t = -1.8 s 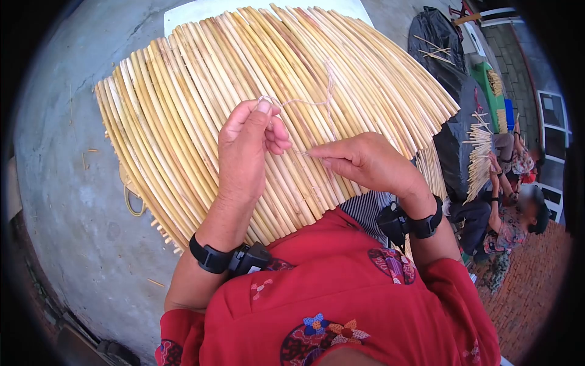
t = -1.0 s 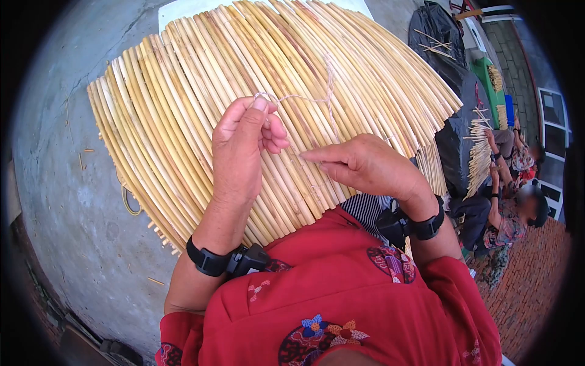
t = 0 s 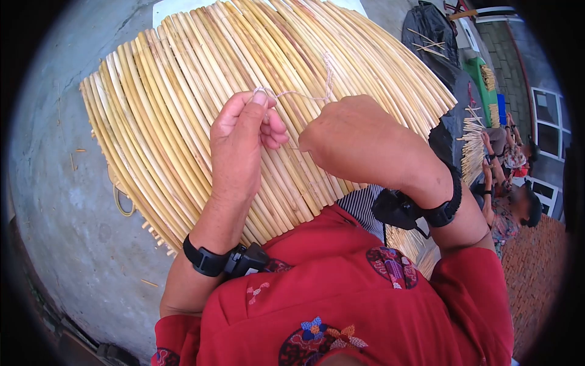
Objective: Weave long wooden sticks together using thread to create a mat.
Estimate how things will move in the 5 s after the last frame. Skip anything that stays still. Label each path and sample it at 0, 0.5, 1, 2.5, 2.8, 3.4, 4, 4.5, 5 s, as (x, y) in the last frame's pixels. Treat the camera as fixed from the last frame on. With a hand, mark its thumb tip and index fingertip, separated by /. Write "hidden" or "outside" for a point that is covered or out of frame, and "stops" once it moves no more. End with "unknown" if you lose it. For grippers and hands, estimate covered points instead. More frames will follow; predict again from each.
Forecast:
wooden stick mat: (263, 113) (263, 113) (258, 117) outside (268, 5) (281, 31) (280, 23) stops
pink thread: (306, 96) (282, 94) (334, 73) hidden hidden hidden hidden hidden hidden
left hand: (262, 96)/(275, 103) (253, 96)/(269, 101) (272, 121)/(257, 102) unknown
right hand: (320, 143)/(320, 144) (290, 150)/(295, 147) (304, 143)/(302, 140) outside outside outside (336, 2)/outside (406, 66)/(358, 30) outside

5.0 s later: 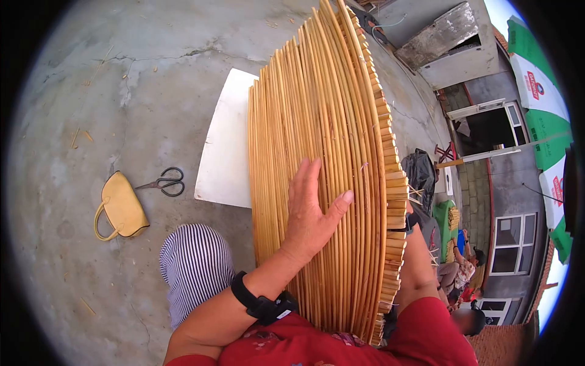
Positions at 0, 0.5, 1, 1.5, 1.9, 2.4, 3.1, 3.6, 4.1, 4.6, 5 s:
wooden stick mat: (327, 178) (318, 163) (315, 161) (318, 162) stops
left hand: (348, 197)/(314, 160) (336, 178)/(305, 146) stops
right hand: (362, 154)/(351, 138) (369, 131)/(353, 119) (363, 125)/(351, 114) (375, 133)/(355, 121) (362, 134)/(357, 124) (360, 138)/(350, 122) (370, 142)/(360, 125) (360, 123)/(346, 119) (362, 116)/(345, 120) (370, 124)/(351, 126) (372, 128)/(353, 128)

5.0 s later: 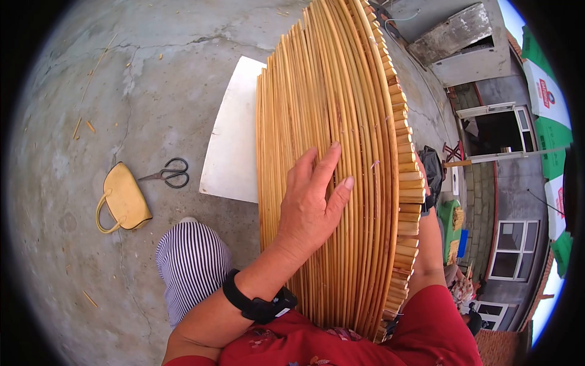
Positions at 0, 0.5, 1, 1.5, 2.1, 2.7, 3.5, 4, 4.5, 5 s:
wooden stick mat: (335, 168) (334, 169) (335, 170) (337, 172) (338, 173) (352, 190) (438, 178) (433, 232) (308, 267) (340, 262)
metal sewing needle: hidden hidden hidden hidden (329, 131) (408, 304) stops
left hand: (349, 182)/(332, 147) (347, 185)/(330, 149) (343, 186)/(330, 149) (350, 182)/(332, 144) (351, 183)/(331, 145) (359, 207)/(340, 166) (299, 190)/(279, 157) (270, 183)/(279, 174) (143, 223)/(147, 200) (301, 303)/(345, 273)
right hand: (392, 132)/(371, 129) (393, 134)/(370, 128) (391, 137)/(368, 128) (399, 142)/(375, 128) (397, 133)/(374, 120) (413, 133)/(385, 126) (508, 196)/(507, 184) (487, 243)/(487, 233) (372, 288)/(372, 277) (346, 288)/(347, 274)

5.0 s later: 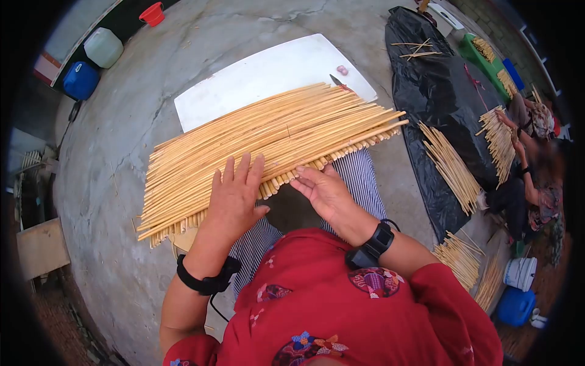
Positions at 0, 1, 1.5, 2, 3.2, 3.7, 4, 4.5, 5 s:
wooden stick mat: (265, 151) (266, 177) (263, 178) (262, 179) (268, 179) stops
pink thread: hidden hidden hidden (295, 175) (295, 111) (296, 110) (292, 111) (291, 121) (288, 121)
metal sewing needle: (288, 131) (292, 181) (294, 198) (332, 119) (305, 163) (303, 164) (297, 164) (295, 191) (293, 190)
left hand: (259, 206)/(259, 156) (280, 236)/(282, 215) (289, 216)/(294, 199) (291, 214)/(293, 202) (289, 169)/(292, 175) (286, 165)/(291, 174) (271, 164)/(280, 168) (264, 165)/(275, 170) (259, 162)/(272, 167)
right hand: (301, 169)/(308, 158) (311, 198)/(312, 191) (307, 198)/(308, 195) (321, 104)/(311, 119) (307, 168)/(309, 173) (305, 171)/(308, 174) (304, 169)/(306, 171) (318, 196)/(311, 189) (321, 196)/(311, 191)

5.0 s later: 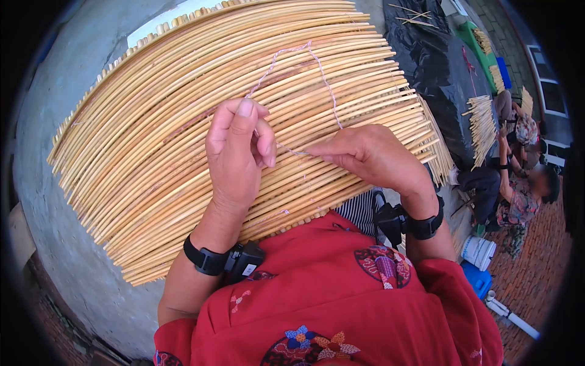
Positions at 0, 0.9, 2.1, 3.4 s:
wooden stick mat: (242, 128) (242, 128) (242, 128) (230, 145)
pink thread: (297, 48) (287, 51) (273, 51) (255, 147)
left hand: (245, 104)/(263, 112) (242, 101)/(261, 107) (239, 97)/(258, 106) (271, 279)/(259, 254)
right hand: (326, 159)/(312, 151) (329, 155)/(318, 155) (307, 143)/(312, 142) (313, 129)/(302, 129)

